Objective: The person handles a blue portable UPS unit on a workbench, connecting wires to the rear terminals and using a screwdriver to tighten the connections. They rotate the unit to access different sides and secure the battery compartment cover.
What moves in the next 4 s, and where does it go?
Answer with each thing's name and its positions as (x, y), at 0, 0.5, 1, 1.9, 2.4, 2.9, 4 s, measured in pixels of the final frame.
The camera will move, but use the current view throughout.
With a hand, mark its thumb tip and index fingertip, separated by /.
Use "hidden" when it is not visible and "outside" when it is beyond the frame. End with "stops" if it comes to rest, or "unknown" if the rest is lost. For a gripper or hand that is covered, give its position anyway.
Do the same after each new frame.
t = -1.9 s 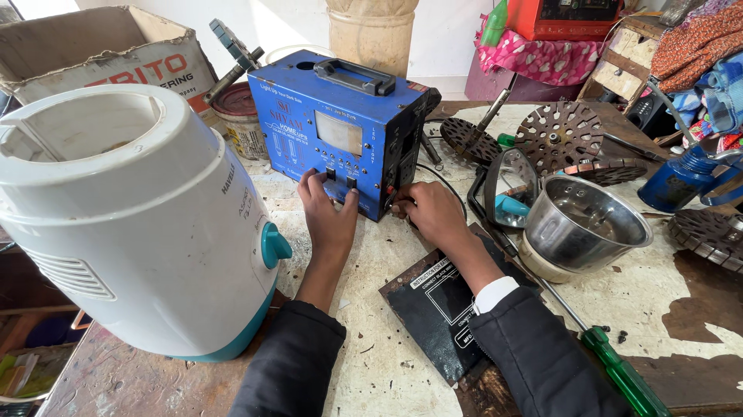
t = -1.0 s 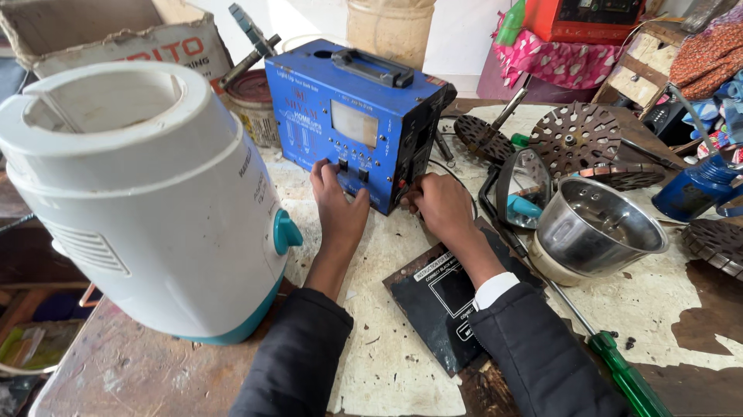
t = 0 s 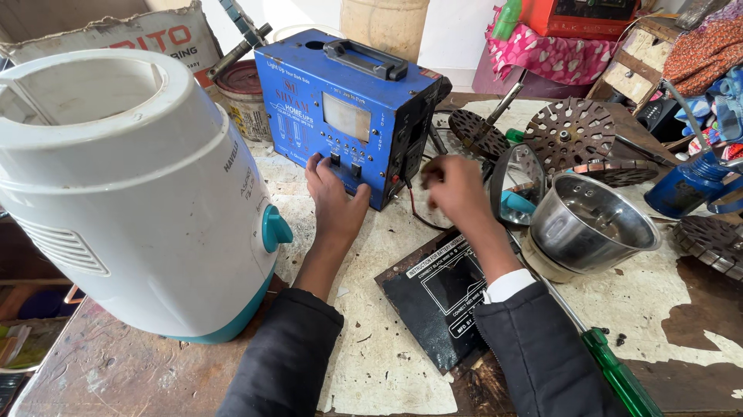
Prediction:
black cable with red lead: (420, 219) (424, 221) (421, 218) (437, 165) (446, 168) stops
left hand: (361, 185)/(328, 160) (374, 197)/(325, 159) (375, 198)/(323, 156) (380, 198)/(322, 146) (400, 199)/(355, 134) (403, 198)/(355, 141) (395, 185)/(354, 138)
right hand: (433, 182)/(423, 176) (434, 207)/(438, 197) (415, 185)/(417, 186) (409, 198)/(406, 192) (408, 196)/(404, 192) (408, 199)/(404, 191) (401, 198)/(399, 197)

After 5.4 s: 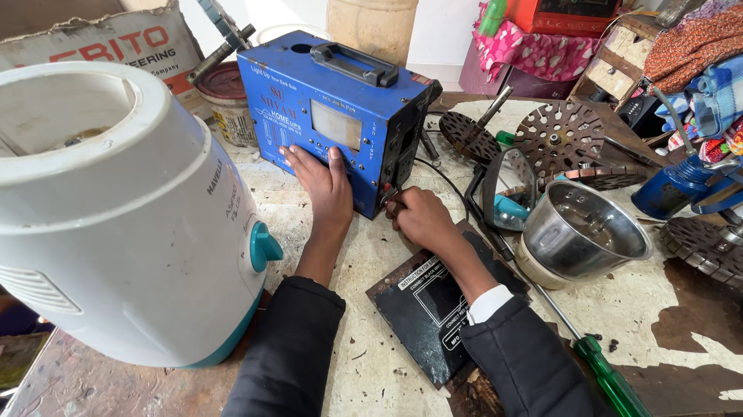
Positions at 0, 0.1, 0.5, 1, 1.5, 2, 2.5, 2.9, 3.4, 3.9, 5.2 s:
left hand: (335, 150)/(293, 145) (339, 152)/(297, 146) (351, 162)/(307, 154) stops
right hand: (392, 206)/(398, 224) (391, 204)/(394, 219) (394, 203)/(395, 222) (392, 214)/(395, 212) (387, 204)/(387, 213) (397, 213)/(394, 208) (389, 203)/(394, 213) (392, 209)/(391, 217) (394, 210)/(396, 202) (390, 206)/(393, 205) (387, 217)/(395, 199)

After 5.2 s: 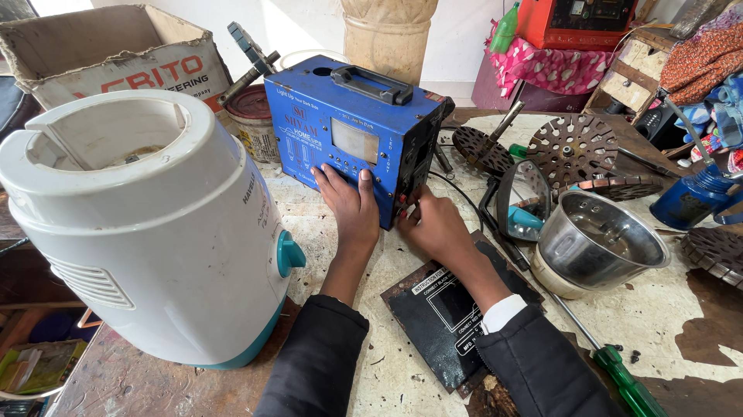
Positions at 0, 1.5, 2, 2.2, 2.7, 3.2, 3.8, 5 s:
black cable with red lead: (456, 189) (457, 187) (460, 188) (457, 186) (456, 189) (456, 191) (446, 191) (381, 260)
right hand: (403, 223)/(411, 205) (401, 218)/(409, 217) (404, 218)/(409, 211) (406, 216)/(409, 214) (406, 214)/(411, 214) (404, 213)/(414, 219) (407, 219)/(411, 222) (437, 144)/(426, 171)

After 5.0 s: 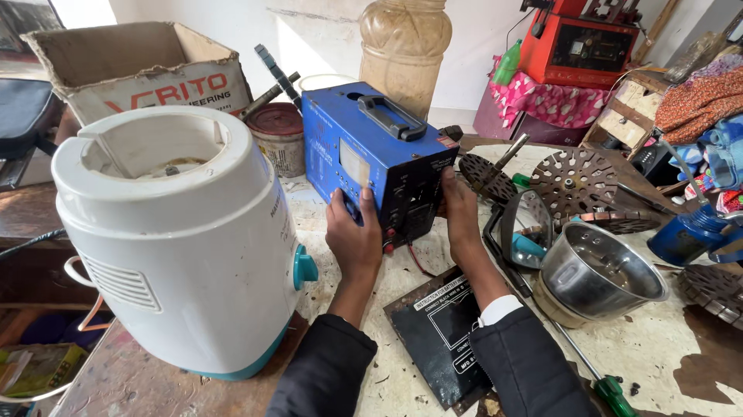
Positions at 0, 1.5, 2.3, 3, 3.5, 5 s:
black battery cover plate: (445, 330) (445, 330) (445, 330) (445, 330) (456, 334) (374, 200)
left hand: (367, 190)/(339, 190) (320, 176)/(316, 176) (415, 209)/(320, 173) (330, 174)/(297, 156) (359, 202)/(300, 181) (331, 194)/(309, 181)
right hand: (451, 169)/(438, 194) (418, 189)/(403, 221) (425, 164)/(444, 115) (443, 154)/(464, 124) (444, 246)/(463, 233) (440, 154)/(436, 159)

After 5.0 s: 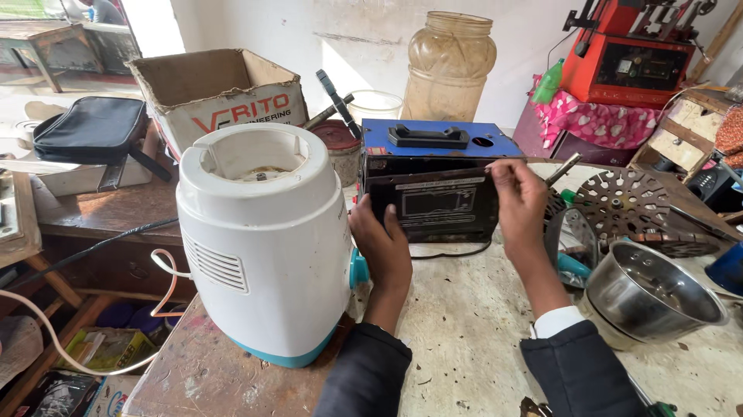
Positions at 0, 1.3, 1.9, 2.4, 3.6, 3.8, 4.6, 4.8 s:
black battery cover plate: (432, 208) (457, 204) (457, 206) (456, 205) (454, 205) (456, 205) stops
left hand: (392, 202)/(373, 190) (395, 202)/(394, 193) (392, 207)/(393, 202) (393, 206)/(394, 201) (401, 218)/(395, 194) (400, 220)/(394, 194) (408, 221)/(395, 196) (413, 220)/(397, 196)
right hand: (495, 168)/(490, 173) (494, 195)/(517, 186) (487, 198)/(513, 187) (484, 200)/(512, 187) (456, 208)/(483, 172) (454, 205)/(498, 172) (486, 196)/(510, 195) (490, 193)/(515, 193)

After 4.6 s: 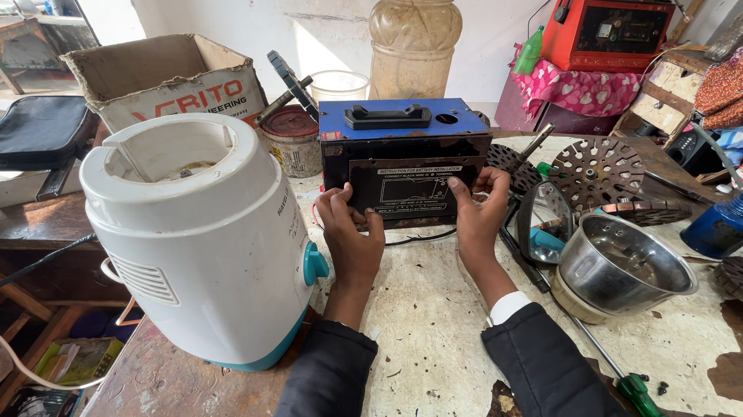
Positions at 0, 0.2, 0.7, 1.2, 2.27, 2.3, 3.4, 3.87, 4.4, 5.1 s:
black battery cover plate: (413, 190) (416, 189) (414, 190) (412, 191) (410, 193) (410, 193) (408, 190) (410, 192) (414, 210) (417, 237)
left hand: (367, 211)/(350, 185) (372, 210)/(352, 185) (367, 210)/(352, 188) (354, 210)/(349, 185) (361, 209)/(349, 182) (360, 208)/(349, 182) (357, 206)/(350, 159) (353, 202)/(350, 160) (397, 233)/(385, 193) (460, 307)/(464, 299)
right hand: (449, 178)/(475, 176) (454, 175)/(480, 173) (449, 176)/(477, 174) (446, 178)/(476, 175) (445, 181)/(476, 171) (445, 181)/(475, 172) (452, 192)/(450, 154) (469, 185)/(453, 156) (497, 242)/(481, 214) (574, 347)/(539, 322)

